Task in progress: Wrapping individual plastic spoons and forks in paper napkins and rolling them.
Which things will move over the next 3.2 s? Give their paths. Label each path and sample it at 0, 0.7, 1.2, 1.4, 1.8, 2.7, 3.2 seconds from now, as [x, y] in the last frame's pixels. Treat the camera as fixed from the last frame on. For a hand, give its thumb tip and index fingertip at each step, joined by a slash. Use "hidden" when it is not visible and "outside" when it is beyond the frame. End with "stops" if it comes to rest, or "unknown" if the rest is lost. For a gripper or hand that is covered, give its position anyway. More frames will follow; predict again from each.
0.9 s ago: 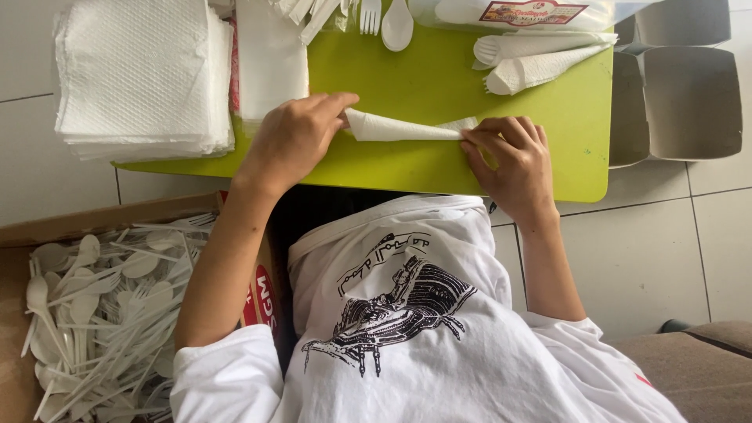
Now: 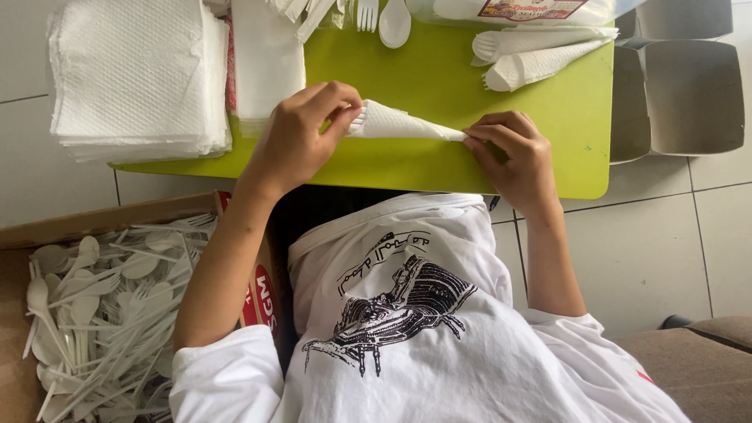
napkin-wrapped cutlery roll: [403, 125] [405, 132] [418, 137] [451, 140] [503, 135] [543, 87] [548, 80]
left hand: [355, 111]/[362, 104] [352, 110]/[354, 114] [371, 119]/[366, 123] [393, 133]/[386, 135] [442, 168]/[457, 147] [486, 124]/[503, 105] [495, 132]/[506, 106]
right hand: [469, 139]/[463, 131] [472, 154]/[471, 143] [490, 147]/[487, 145] [514, 141]/[516, 131] [567, 115]/[566, 112] [594, 76]/[594, 59] [596, 65]/[599, 50]

